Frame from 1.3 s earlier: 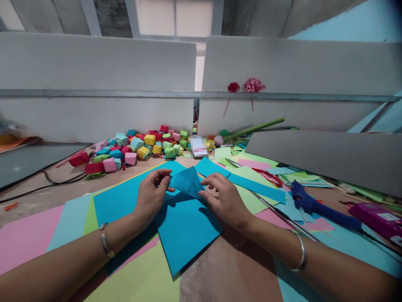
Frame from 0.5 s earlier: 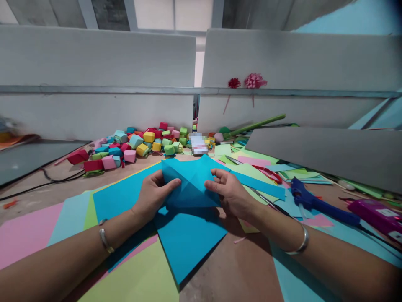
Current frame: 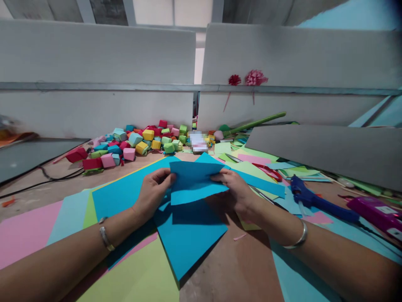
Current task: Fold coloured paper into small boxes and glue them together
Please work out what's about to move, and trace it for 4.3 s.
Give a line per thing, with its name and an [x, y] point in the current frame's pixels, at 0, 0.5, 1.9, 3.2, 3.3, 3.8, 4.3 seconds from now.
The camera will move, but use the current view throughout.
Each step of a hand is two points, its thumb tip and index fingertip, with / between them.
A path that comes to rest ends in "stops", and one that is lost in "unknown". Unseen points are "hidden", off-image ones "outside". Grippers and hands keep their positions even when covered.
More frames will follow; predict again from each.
small blue origami paper square: [196, 181] [194, 175] [194, 190] [197, 199] stops
left hand: [178, 172]/[177, 171] [182, 180]/[183, 181] [180, 181]/[183, 176] [181, 195]/[190, 200] [188, 196]/[189, 199] [189, 198]/[192, 196] [189, 198]/[192, 196]
right hand: [209, 178]/[211, 173] [206, 180]/[214, 180] [207, 180]/[207, 185] [205, 189]/[206, 191] [205, 189]/[206, 190] [202, 191]/[200, 196] [217, 223]/[223, 232]

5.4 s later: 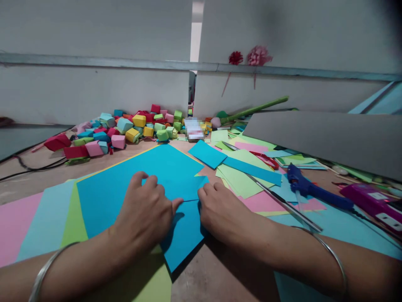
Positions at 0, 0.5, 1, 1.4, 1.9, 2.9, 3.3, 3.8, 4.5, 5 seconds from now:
small blue origami paper square: [185, 189] [186, 189] [197, 159] [180, 178] [184, 176] [193, 178] [191, 170] [189, 177] [189, 190] [188, 193]
left hand: [183, 204]/[160, 209] [176, 187]/[181, 169] [177, 165]/[160, 144] [187, 175]/[184, 167] [183, 176]/[178, 169] [188, 191]/[190, 169] [179, 174]/[180, 172] [172, 167]/[176, 166] [177, 177]/[178, 179] [175, 183]/[183, 181]
right hand: [209, 212]/[211, 215] [201, 194]/[196, 192] [207, 168]/[204, 167] [183, 195]/[184, 178] [193, 177]/[192, 173] [201, 174]/[199, 169] [203, 162]/[198, 152] [199, 167]/[199, 167] [204, 178]/[197, 180] [203, 181]/[197, 186]

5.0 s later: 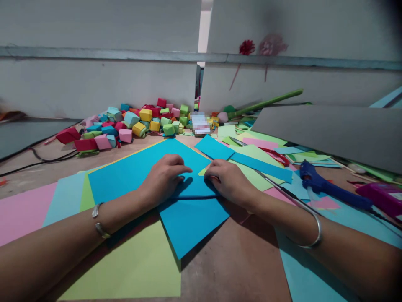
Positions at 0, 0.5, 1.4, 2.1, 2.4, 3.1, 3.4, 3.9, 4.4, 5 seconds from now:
small blue origami paper square: [195, 187] [199, 188] [195, 187] [196, 187] [193, 188] [199, 196] [202, 198] [204, 186] stops
left hand: [182, 177]/[190, 176] [195, 183]/[194, 183] [185, 201]/[191, 203] [190, 215]/[194, 207] [171, 213]/[169, 216] [185, 184]/[192, 175] [187, 180]/[191, 179] [185, 184]/[191, 193] [185, 204]/[197, 204] [188, 200]/[197, 209]
right hand: [210, 175]/[204, 180] [212, 176]/[206, 183] [210, 209]/[215, 216] [214, 217]/[216, 220] [214, 215]/[216, 220] [229, 181]/[217, 184] [240, 174]/[225, 168] [228, 197]/[217, 198] [226, 200]/[225, 206] [217, 202]/[221, 208]

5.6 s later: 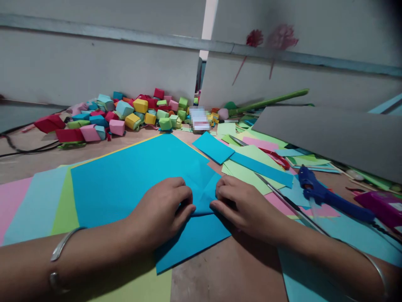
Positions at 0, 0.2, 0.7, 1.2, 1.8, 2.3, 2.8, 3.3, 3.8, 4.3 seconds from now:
small blue origami paper square: [200, 190] [200, 188] [201, 189] [200, 187] [201, 189] [202, 188] [202, 188] [202, 189] [204, 189] [206, 185]
medium blue paper sheet: [187, 237] [187, 237] [187, 237] [187, 237] [187, 237] [187, 237] [187, 237] [187, 237] [187, 237] [191, 217]
left hand: [193, 203]/[189, 207] [189, 203]/[191, 210] [195, 206]/[190, 210] [196, 210]/[202, 209] [196, 213]/[203, 210] [196, 207]/[196, 213] [197, 213]/[202, 214] [197, 219]/[195, 225] [197, 222]/[181, 232] [199, 220]/[208, 207]
right hand: [211, 201]/[222, 209] [210, 201]/[221, 208] [210, 201]/[222, 207] [210, 201]/[221, 207] [220, 204]/[228, 203] [213, 199]/[220, 202] [212, 200]/[223, 203] [205, 209]/[219, 202] [225, 208]/[230, 208] [232, 190]/[213, 184]

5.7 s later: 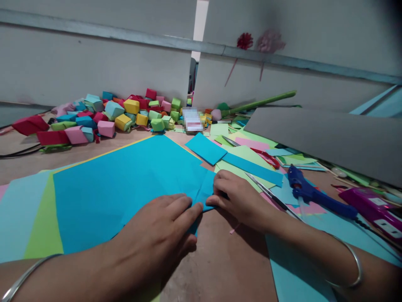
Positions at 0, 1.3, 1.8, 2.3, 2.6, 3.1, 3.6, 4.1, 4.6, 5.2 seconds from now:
small blue origami paper square: [199, 191] [200, 192] [204, 192] [199, 198] [201, 200] [204, 204] [201, 201] stops
medium blue paper sheet: [160, 195] [162, 188] [152, 189] [145, 193] stops
left hand: [193, 235]/[201, 216] [195, 237]/[202, 217] [194, 226]/[191, 224] [196, 243]/[199, 238] [194, 243]/[201, 239] [194, 250]/[196, 245] [192, 251]/[192, 248] [195, 252]/[192, 247] [191, 250]/[199, 242] [193, 246]/[196, 246]
right hand: [205, 199]/[218, 201] [222, 200]/[230, 199] [224, 181]/[212, 171] [224, 209]/[217, 212] [229, 217]/[224, 220] [227, 225]/[212, 228] [216, 228]/[222, 221] [211, 207]/[224, 208] [212, 208]/[228, 209] [214, 209]/[229, 211]

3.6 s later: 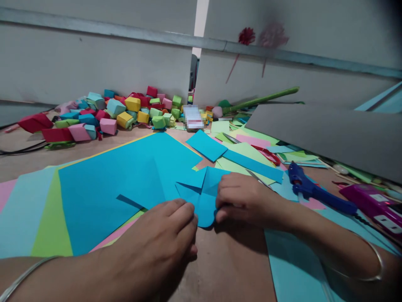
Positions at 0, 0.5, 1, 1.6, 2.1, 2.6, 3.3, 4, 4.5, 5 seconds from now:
left hand: [192, 243]/[192, 240] [195, 244]/[192, 240] [191, 242]/[199, 235] [193, 238]/[196, 239] [205, 255]/[214, 220] [201, 257]/[212, 222] [182, 213]/[192, 203] [196, 235]/[197, 235] unknown
right hand: [216, 222]/[222, 215] [211, 202]/[224, 203] [212, 203]/[228, 204] [214, 204]/[229, 206] [212, 206]/[224, 202] [229, 203]/[235, 193] [238, 190]/[213, 191] [217, 207]/[229, 206] [211, 202]/[226, 207] [211, 202]/[226, 205]

